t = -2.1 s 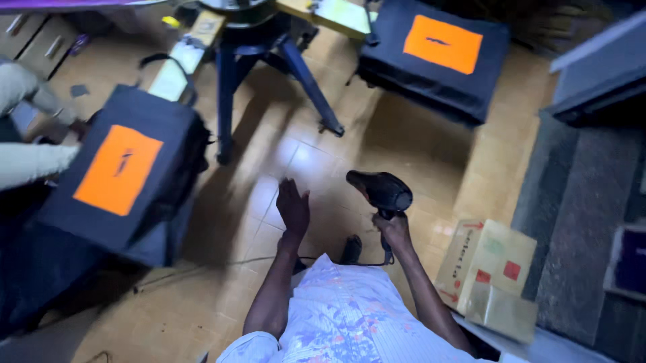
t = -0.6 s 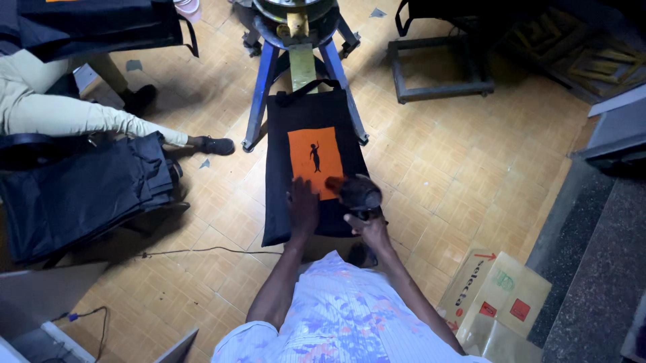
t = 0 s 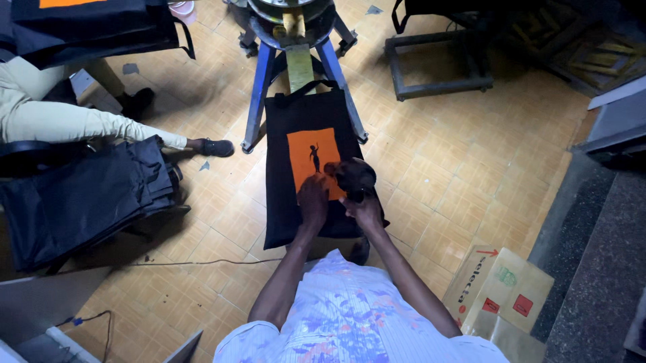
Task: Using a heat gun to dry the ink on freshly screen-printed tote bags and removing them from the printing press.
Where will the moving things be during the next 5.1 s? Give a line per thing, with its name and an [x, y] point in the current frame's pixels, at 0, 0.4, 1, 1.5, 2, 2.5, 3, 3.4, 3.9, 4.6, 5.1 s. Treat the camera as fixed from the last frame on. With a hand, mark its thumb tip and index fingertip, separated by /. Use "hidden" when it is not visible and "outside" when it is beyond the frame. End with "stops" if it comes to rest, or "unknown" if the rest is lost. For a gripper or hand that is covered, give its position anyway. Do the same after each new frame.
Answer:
black hair dryer (heat gun): [354, 176] [350, 166] [349, 160] [356, 169] [367, 178] [363, 187] [364, 189] [356, 193] [358, 178] [380, 173] [368, 176]
left hand: [327, 184]/[322, 174] [334, 182]/[333, 178] [330, 184]/[331, 179] [327, 194]/[311, 177] [327, 193]/[308, 176] [321, 192]/[305, 178] [314, 191]/[295, 178] [314, 190]/[294, 177] [311, 187]/[295, 174] [303, 190]/[282, 178] [306, 192]/[289, 180]
right hand: [341, 198]/[349, 198] [333, 183]/[342, 186] [337, 178]/[347, 177] [341, 186]/[347, 193] [348, 198]/[354, 204] [349, 208]/[356, 209] [347, 211]/[354, 216] [344, 211]/[350, 213] [344, 198]/[347, 202] [358, 193]/[361, 193] [350, 198]/[353, 197]

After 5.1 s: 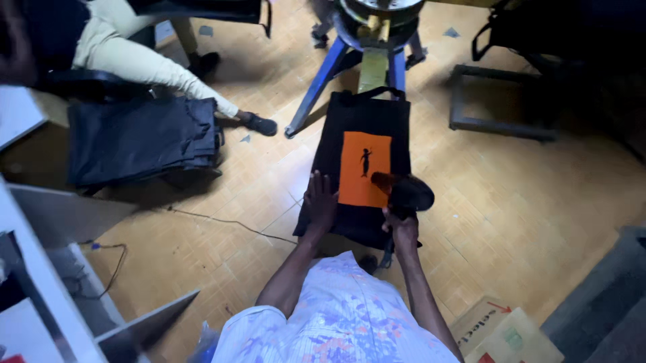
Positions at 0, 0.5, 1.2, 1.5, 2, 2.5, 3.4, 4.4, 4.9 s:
black hair dryer (heat gun): [408, 194] [400, 160] [385, 190] [399, 203] [382, 210] [397, 222] [439, 232] [408, 172] [387, 157]
black tote bag with orange print: [364, 167] [363, 170] [362, 172] [357, 172] [296, 155] outside stops
black tote bag with orange print: [535, 22] [535, 22] [535, 22] [535, 22] [535, 22] [535, 22] [416, 172] [373, 164] [367, 164]
rotary screen-printing carousel with blue legs: [378, 18] [378, 18] [378, 18] [378, 18] [385, 10] [397, 11] [387, 16] [377, 15] [377, 15]
left hand: [340, 191]/[327, 175] [353, 198]/[339, 175] [360, 194]/[351, 172] [356, 197]/[343, 177] [340, 201]/[325, 182] [350, 195]/[359, 189] [371, 198]/[362, 179] [349, 184]/[336, 167] [351, 179]/[336, 160]
right hand: [384, 210]/[387, 210] [382, 173]/[385, 177] [369, 205]/[374, 212] [379, 216]/[386, 222] [368, 228]/[372, 227] [375, 238]/[381, 242] [414, 244]/[426, 244] [385, 185]/[391, 192] [370, 172]/[374, 186]

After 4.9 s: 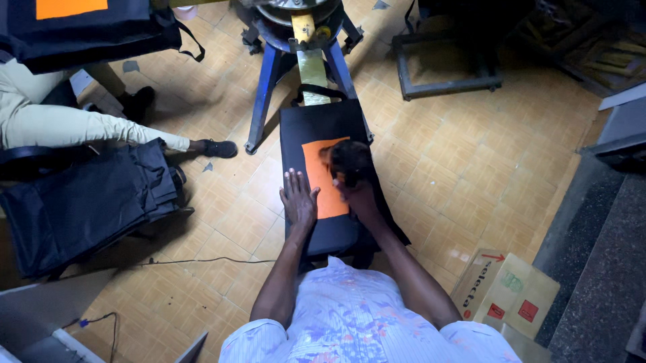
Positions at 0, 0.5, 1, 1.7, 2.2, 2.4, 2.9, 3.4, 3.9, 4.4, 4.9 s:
black hair dryer (heat gun): [348, 159] [343, 165] [378, 191] [366, 209] [378, 220] [380, 212] [387, 190] [370, 169] [347, 169] [365, 169] [371, 180]
left hand: [320, 187]/[300, 173] [320, 188]/[295, 173] [318, 189]/[293, 174] [313, 198]/[292, 186] [317, 202]/[301, 189] [317, 202]/[301, 188] [314, 206]/[296, 191] [330, 207]/[307, 188] [324, 200]/[301, 185] [323, 198]/[300, 184] [319, 198]/[298, 184]
right hand: [336, 179]/[344, 191] [331, 185]/[344, 177] [357, 210]/[364, 214] [352, 229]/[363, 236] [363, 237]/[370, 246] [360, 231]/[364, 239] [361, 208]/[365, 213] [356, 186]/[361, 188] [342, 186]/[350, 174] [348, 191]/[357, 195] [355, 204]/[359, 205]

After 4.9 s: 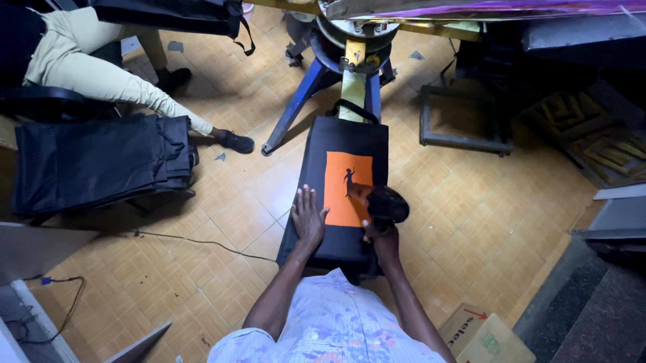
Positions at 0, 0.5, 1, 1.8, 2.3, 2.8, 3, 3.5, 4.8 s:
black hair dryer (heat gun): [385, 204] [390, 212] [381, 220] [389, 222] [383, 229] [389, 242] [389, 238] [377, 234] [372, 237]
left hand: [329, 209]/[313, 191] [316, 206]/[305, 191] [315, 208]/[314, 200] [329, 221]/[313, 202] stops
right hand: [363, 223]/[367, 225] [369, 227]/[371, 232] [364, 234]/[368, 238] [363, 236]/[365, 241] [361, 244]/[362, 248] [370, 246]/[371, 249] [367, 246]/[376, 246] [361, 250]/[361, 246] [360, 254]/[357, 250]

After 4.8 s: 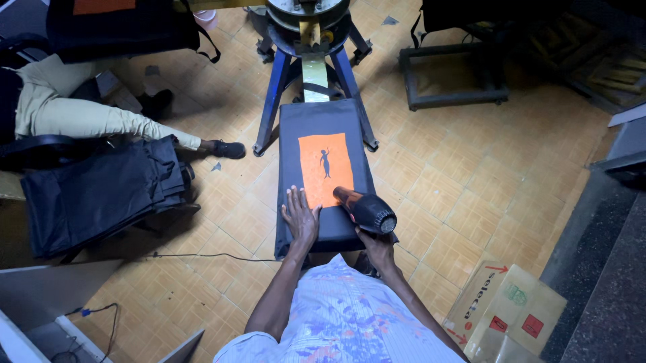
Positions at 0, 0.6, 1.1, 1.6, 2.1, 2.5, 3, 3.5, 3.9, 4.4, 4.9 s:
black hair dryer (heat gun): [369, 212] [376, 206] [370, 200] [364, 160] [363, 147] [358, 137] [391, 173] [377, 227] [364, 218] [351, 203] [378, 200]
black tote bag with orange print: [326, 170] [330, 170] [329, 172] [331, 172] [335, 175] stops
left hand: [322, 205]/[303, 189] [325, 205]/[307, 189] [329, 203]/[309, 184] [332, 186]/[312, 166] [325, 164]/[304, 146] [326, 157]/[305, 139] [350, 176]/[333, 154] [327, 211]/[304, 190] [304, 199]/[285, 194] [296, 184]/[297, 185] [277, 189]/[277, 189]
right hand: [361, 231]/[357, 228] [362, 227]/[361, 223] [358, 217]/[359, 218] [352, 180]/[353, 184] [345, 168]/[347, 173] [341, 157]/[345, 168] [373, 189]/[375, 209] [360, 237]/[374, 232] [355, 234]/[363, 232] [342, 225]/[350, 231] [364, 220]/[368, 229]

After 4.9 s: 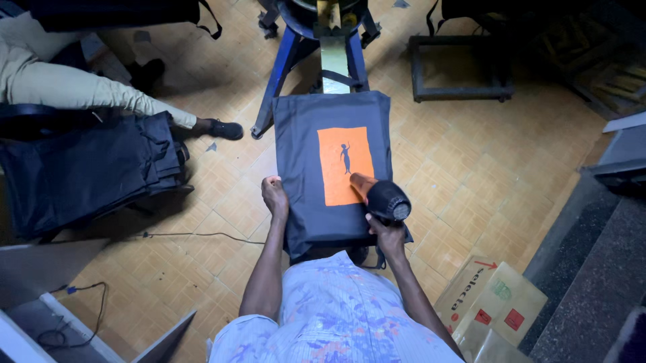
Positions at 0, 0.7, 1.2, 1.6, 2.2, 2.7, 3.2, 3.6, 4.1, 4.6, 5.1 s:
black hair dryer (heat gun): [384, 199] [400, 212] [373, 199] [331, 193] [328, 192] [332, 191] [325, 192] [327, 191] [329, 191] [348, 197] [382, 212]
black tote bag with orange print: [341, 166] [336, 168] [341, 168] [341, 168] [332, 171] [327, 171] [331, 171] stops
left hand: [277, 179]/[277, 178] [272, 180]/[271, 179] [325, 196]/[325, 189] [346, 229]/[342, 213] [342, 226]/[342, 211] [344, 228]/[346, 214] [339, 229]/[338, 215] [341, 227]/[339, 213] [342, 226]/[341, 213] [357, 230]/[349, 211] [380, 234]/[378, 217]
right hand: [368, 218]/[371, 227] [383, 227]/[385, 241] [361, 220]/[358, 218] [333, 211]/[340, 202] [375, 174]/[373, 176] [366, 191]/[362, 191] [390, 186]/[390, 186] [397, 182]/[399, 183] [396, 183]/[399, 184] [344, 241]/[344, 226] [359, 240]/[357, 239]

